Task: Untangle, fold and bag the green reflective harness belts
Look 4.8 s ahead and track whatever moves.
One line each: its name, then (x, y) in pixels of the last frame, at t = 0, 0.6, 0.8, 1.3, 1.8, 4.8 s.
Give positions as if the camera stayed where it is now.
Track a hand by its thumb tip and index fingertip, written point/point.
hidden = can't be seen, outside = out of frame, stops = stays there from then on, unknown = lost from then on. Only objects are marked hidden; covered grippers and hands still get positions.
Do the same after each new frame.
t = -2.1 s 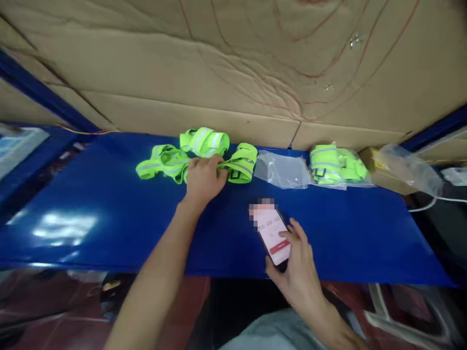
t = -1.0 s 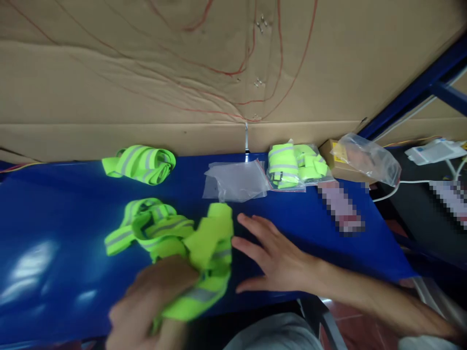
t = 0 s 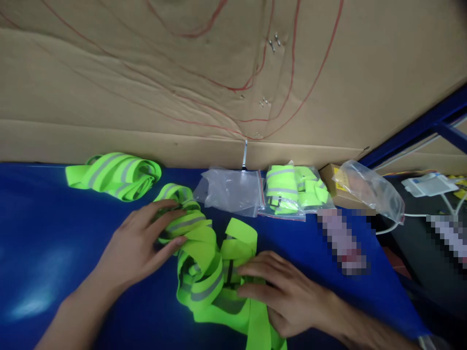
green reflective harness belt: (239, 287) (226, 301) (221, 280) (228, 281) (214, 262) (240, 285)
green reflective harness belt: (190, 233) (159, 225) (154, 240) (136, 271) stops
left hand: (179, 232)/(184, 216) (123, 215)/(130, 218) (153, 237)/(155, 217) (222, 291)/(228, 254) unknown
right hand: (261, 304)/(238, 295) (239, 299)/(242, 247) (233, 278)/(249, 240) (244, 307)/(241, 248) (248, 283)/(247, 247) (253, 292)/(266, 236)

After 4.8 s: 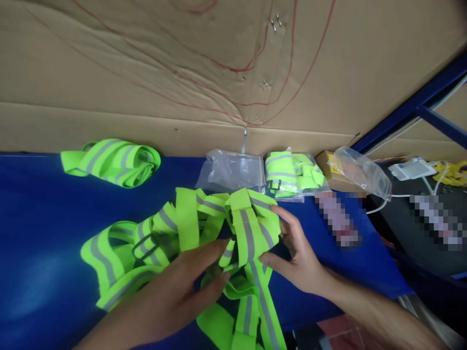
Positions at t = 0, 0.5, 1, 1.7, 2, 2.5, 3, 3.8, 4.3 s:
green reflective harness belt: (248, 253) (254, 255) (273, 250) (243, 248) (234, 251) (239, 250) (242, 250) (248, 243) (249, 236)
right hand: (261, 258)/(270, 210) (276, 226)/(270, 204) (296, 210)/(283, 193) (295, 218)/(288, 200) (280, 225)/(278, 211) (259, 249)/(259, 209) (269, 233)/(264, 211) (284, 218)/(283, 204) (288, 218)/(288, 206)

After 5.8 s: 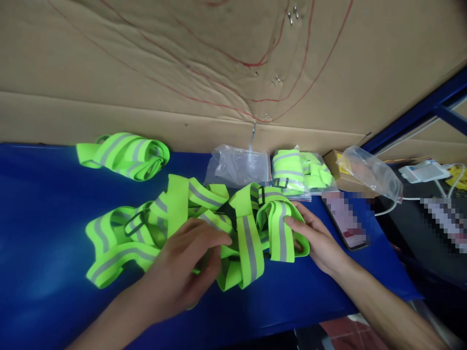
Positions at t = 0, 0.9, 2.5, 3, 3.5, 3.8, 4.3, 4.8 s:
green reflective harness belt: (255, 231) (255, 226) hidden hidden (265, 238) (264, 239) (272, 246) (258, 257)
green reflective harness belt: (146, 228) (146, 228) (146, 228) (112, 201) (63, 204) (31, 202) stops
left hand: (216, 247)/(231, 248) (225, 266)/(244, 267) (222, 324)/(224, 282) (125, 223)/(120, 200) (185, 191)/(182, 171) (165, 196)/(167, 184) (151, 291)/(161, 278) unknown
right hand: (284, 217)/(281, 210) (287, 229)/(294, 191) unknown

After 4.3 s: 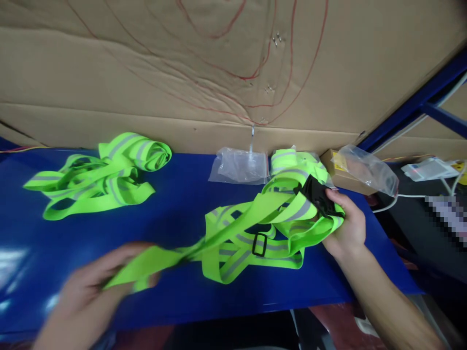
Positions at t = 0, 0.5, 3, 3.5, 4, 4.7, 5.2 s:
green reflective harness belt: (263, 226) (251, 236) (236, 221) (204, 215) (226, 224) (203, 235) (203, 242)
right hand: (325, 190)/(317, 191) (327, 191)/(317, 190) (327, 192)/(316, 191) (287, 203)/(286, 195) (274, 211)/(270, 210) (256, 232)/(260, 238) (259, 232)/(269, 239)

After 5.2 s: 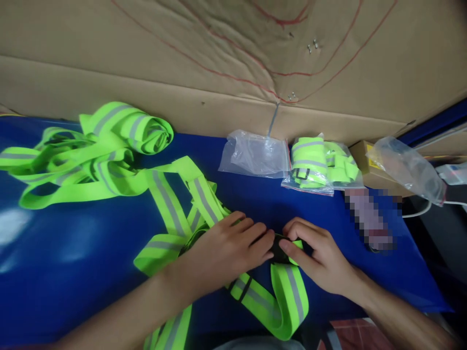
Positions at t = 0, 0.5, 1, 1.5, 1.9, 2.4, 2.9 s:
green reflective harness belt: (215, 248) (209, 258) (211, 260) (212, 263) (209, 261) (207, 259) (208, 263)
left hand: (267, 256)/(270, 238) (255, 256)/(273, 230) (255, 262)/(276, 243) (259, 271)/(270, 257) (263, 252)/(273, 243) (257, 256)/(264, 255) (261, 273)/(273, 246)
right hand: (284, 241)/(295, 251) (285, 235)/(296, 245) (287, 248)/(291, 254) (285, 257)/(291, 261) (282, 246)/(290, 251) (274, 251)/(288, 257) (289, 256)/(294, 256)

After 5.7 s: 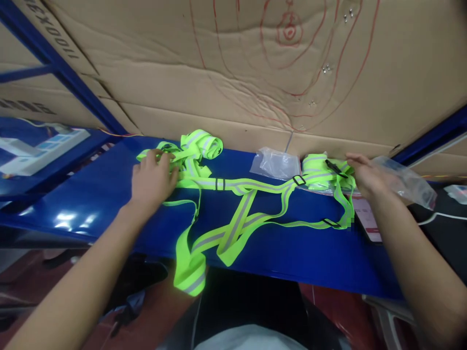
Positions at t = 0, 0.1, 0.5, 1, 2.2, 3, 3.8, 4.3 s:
green reflective harness belt: (241, 216) (242, 215) (242, 214) (250, 213) (244, 214) (248, 224) (270, 193) (262, 189)
left hand: (182, 167)/(181, 161) (194, 170)/(195, 164) (237, 196)/(239, 183) (229, 192)/(236, 181) (218, 189)/(214, 168) (208, 202)/(213, 176) unknown

